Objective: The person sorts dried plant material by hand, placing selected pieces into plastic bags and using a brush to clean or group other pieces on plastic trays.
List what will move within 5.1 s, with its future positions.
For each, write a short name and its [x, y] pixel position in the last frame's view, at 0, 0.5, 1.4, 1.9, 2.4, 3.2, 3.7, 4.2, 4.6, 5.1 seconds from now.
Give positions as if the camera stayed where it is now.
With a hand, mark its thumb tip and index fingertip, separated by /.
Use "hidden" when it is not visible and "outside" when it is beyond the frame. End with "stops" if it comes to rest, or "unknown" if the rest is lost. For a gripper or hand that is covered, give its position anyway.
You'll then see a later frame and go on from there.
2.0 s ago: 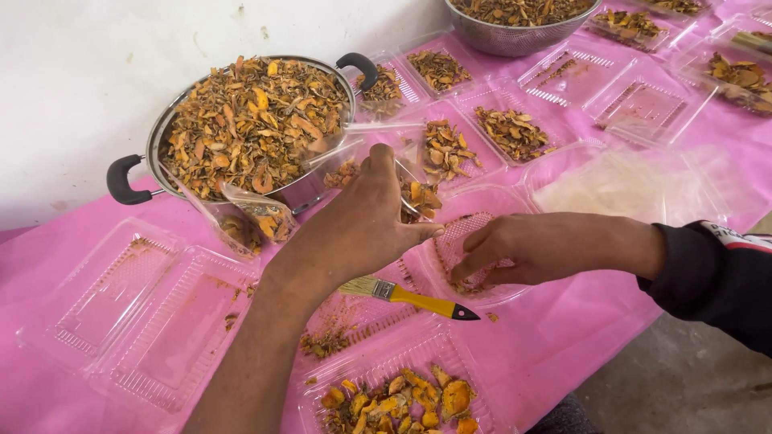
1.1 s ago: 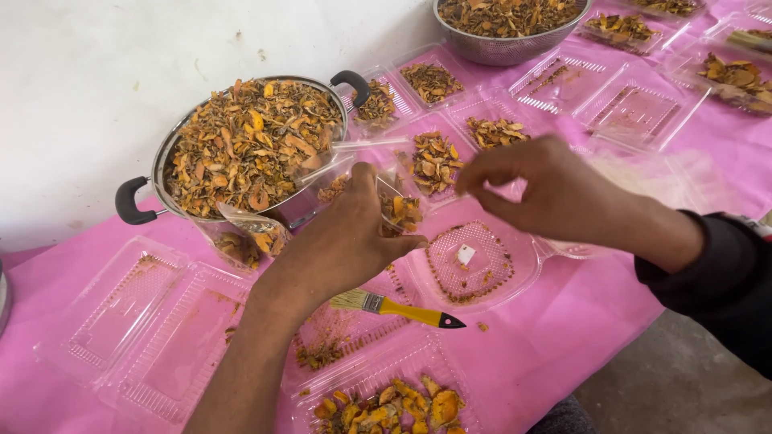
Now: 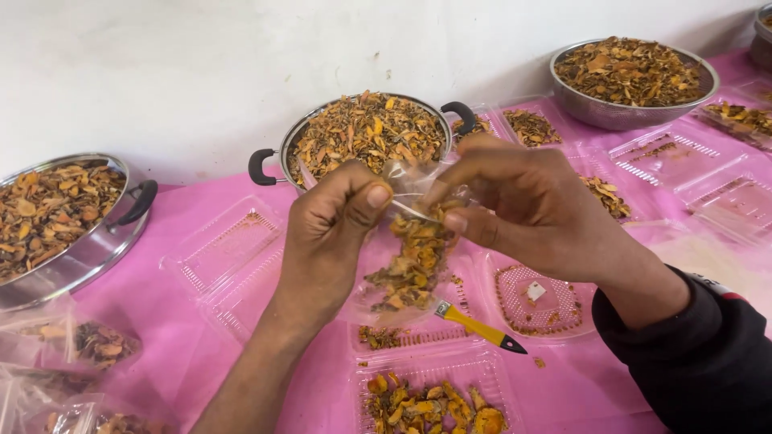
clear zip bag of dried slices: [413, 251] [408, 247] [425, 240] [409, 223] [419, 247] [431, 197] [456, 168] [461, 190] [464, 178] [492, 177]
left hand: [383, 191]/[384, 219] [387, 190]/[380, 220] [384, 191]/[376, 216] [403, 193]/[418, 190] [389, 194]/[397, 194] [404, 226]/[392, 227] [450, 229]/[438, 201] [436, 264]/[440, 231] [420, 226]/[408, 256] [428, 224]/[425, 201]
right hand: [443, 227]/[425, 210] [443, 246]/[433, 241] [440, 229]/[445, 209] [432, 190]/[440, 186] [435, 195]/[454, 191] [458, 160]/[482, 182] [431, 211]/[423, 162] [458, 173]/[406, 169] [465, 157]/[444, 161] [481, 194]/[440, 151]

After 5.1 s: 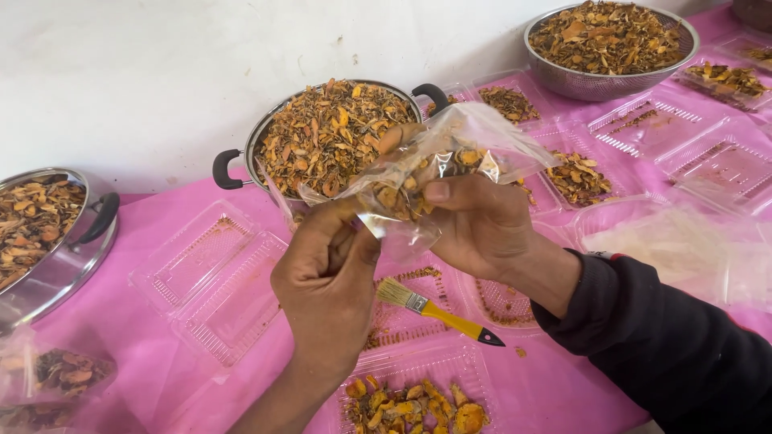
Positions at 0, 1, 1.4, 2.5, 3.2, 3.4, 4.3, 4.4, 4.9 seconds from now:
clear zip bag of dried slices: [440, 172] [432, 161] [421, 158] [429, 176] [461, 142] [452, 153] [389, 168] [388, 178] [374, 209]
left hand: [378, 227]/[372, 203] [332, 222]/[331, 198] [350, 210]/[351, 203] [423, 284]/[440, 250] [406, 255]/[397, 252] [386, 245]/[374, 267] [332, 226]/[339, 225] [326, 236]/[333, 207] [302, 247]/[291, 258]
right hand: [427, 193]/[383, 148] [406, 229]/[371, 177] [397, 213]/[362, 175] [395, 184]/[379, 177] [440, 155]/[380, 120] [422, 181]/[379, 152] [416, 140]/[413, 132] [409, 150]/[406, 141] [387, 201]/[379, 180]

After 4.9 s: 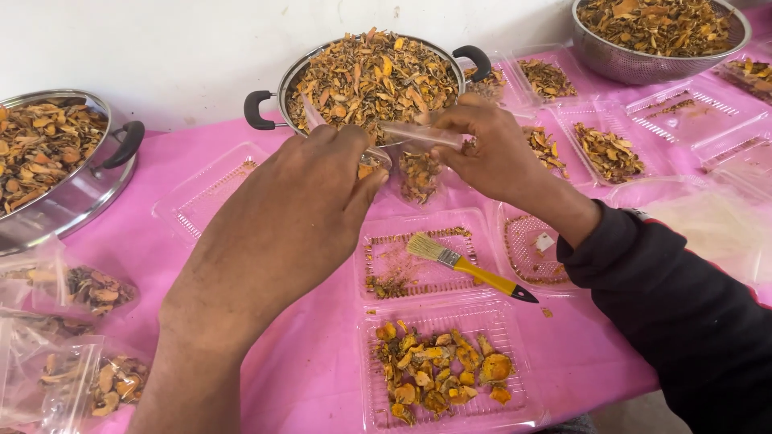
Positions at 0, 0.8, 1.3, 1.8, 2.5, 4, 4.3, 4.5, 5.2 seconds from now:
clear zip bag of dried slices: [417, 163] [415, 146] [411, 153] stops
yellow-handled paintbrush: [473, 269] [473, 269] [473, 269] [461, 264] [456, 250] [586, 327] [555, 331] [525, 373] [535, 335]
large round dried yellow slice: [496, 368] [496, 368] [496, 368] [496, 368] [496, 368] [459, 284] [435, 284] [427, 285] [438, 297]
left hand: [381, 172]/[362, 186] [385, 222]/[365, 213] [406, 290]/[395, 270] [381, 310]/[376, 318] [384, 295]/[368, 308] [443, 283]/[430, 306] [426, 283]/[418, 309] [418, 284]/[417, 309] [422, 291]/[419, 313]
right hand: [436, 153]/[431, 130] [456, 141]/[441, 111] [520, 316]/[506, 289] [505, 308]/[488, 279] [482, 275]/[475, 261] [651, 363]/[598, 336] [604, 378]/[570, 333] [573, 402]/[530, 365] [599, 383]/[556, 346]

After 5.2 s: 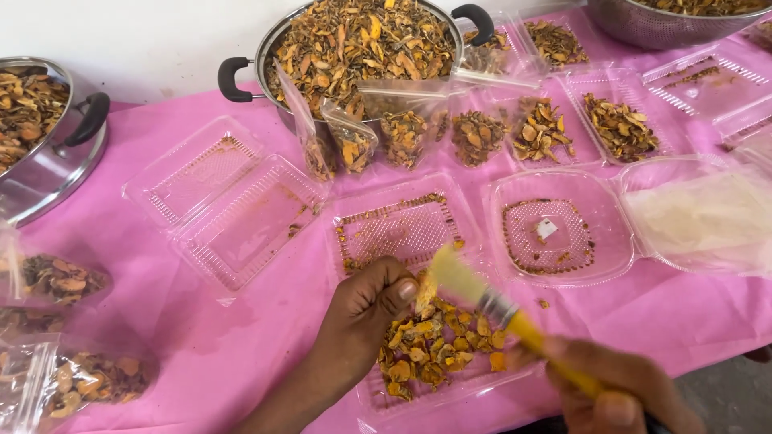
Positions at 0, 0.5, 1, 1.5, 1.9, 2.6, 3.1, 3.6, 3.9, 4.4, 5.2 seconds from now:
yellow-handled paintbrush: [531, 334] [465, 286] [495, 270] [546, 327] [516, 362] [465, 287] [568, 284] [522, 275] [574, 258] [599, 258] [533, 362]
large round dried yellow slice: [425, 291] [436, 322] [437, 292] [432, 283] [425, 277] [435, 303] [435, 299] [447, 310] [478, 290] [530, 257] [530, 257]
left hand: [409, 282]/[407, 304] [422, 301]/[403, 326] [424, 307]/[409, 329] [418, 294]/[409, 315] [413, 288]/[402, 312] [421, 305]/[417, 330] [420, 304]/[419, 320] [433, 311]/[438, 321] [436, 315]/[431, 319] [402, 356]/[413, 359] [425, 307]/[418, 326]
right hand: [600, 392]/[553, 345] [451, 335]/[450, 313] [512, 300]/[497, 284] [591, 376]/[553, 325] [557, 375]/[515, 340] [451, 326]/[446, 305] [583, 313]/[558, 280] [519, 328]/[501, 289] [538, 273]/[532, 268] [585, 274]/[578, 261] [557, 377]/[526, 347]

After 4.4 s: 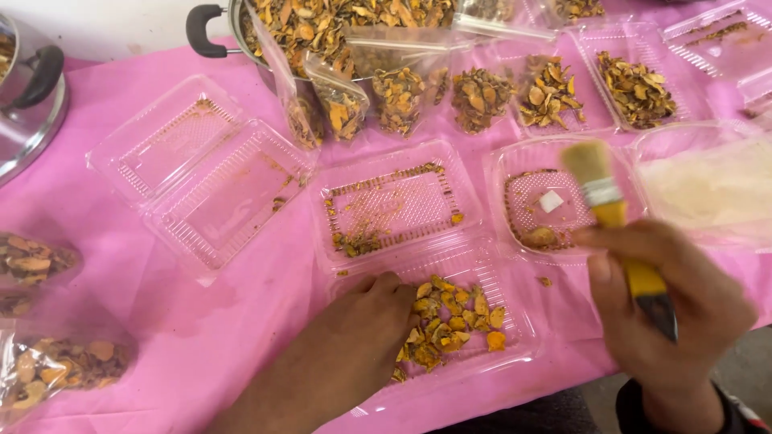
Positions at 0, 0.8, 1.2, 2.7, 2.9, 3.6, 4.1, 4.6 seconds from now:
yellow-handled paintbrush: [616, 234] [533, 350] [565, 340] [489, 273] [488, 269] [504, 340] [489, 344] [479, 298]
narrow dried yellow slice: hidden [428, 275] [432, 280] [438, 296] [434, 294] [416, 267] [413, 259] [442, 297]
left hand: [393, 335]/[405, 337] [418, 285]/[410, 305] [421, 289]/[410, 310] [430, 304]/[438, 309] [428, 301]/[425, 311] [414, 280]/[414, 295] [409, 268]/[409, 286] [439, 305]/[435, 319]
right hand: [597, 251]/[589, 237] [563, 366]/[529, 331] [592, 366]/[549, 330] [448, 312]/[447, 302] [470, 300]/[454, 286] [587, 402]/[531, 337] [502, 348]/[477, 362] [439, 325]/[448, 298]

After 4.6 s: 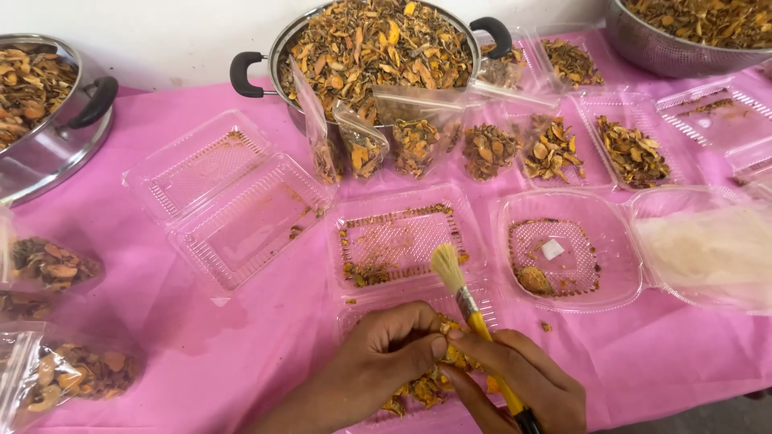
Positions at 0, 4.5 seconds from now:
yellow-handled paintbrush: [485, 338] [630, 379]
narrow dried yellow slice: [450, 334] [558, 268]
left hand: [447, 342]/[441, 356] [352, 357]/[379, 350]
right hand: [445, 362]/[456, 336] [633, 384]/[623, 405]

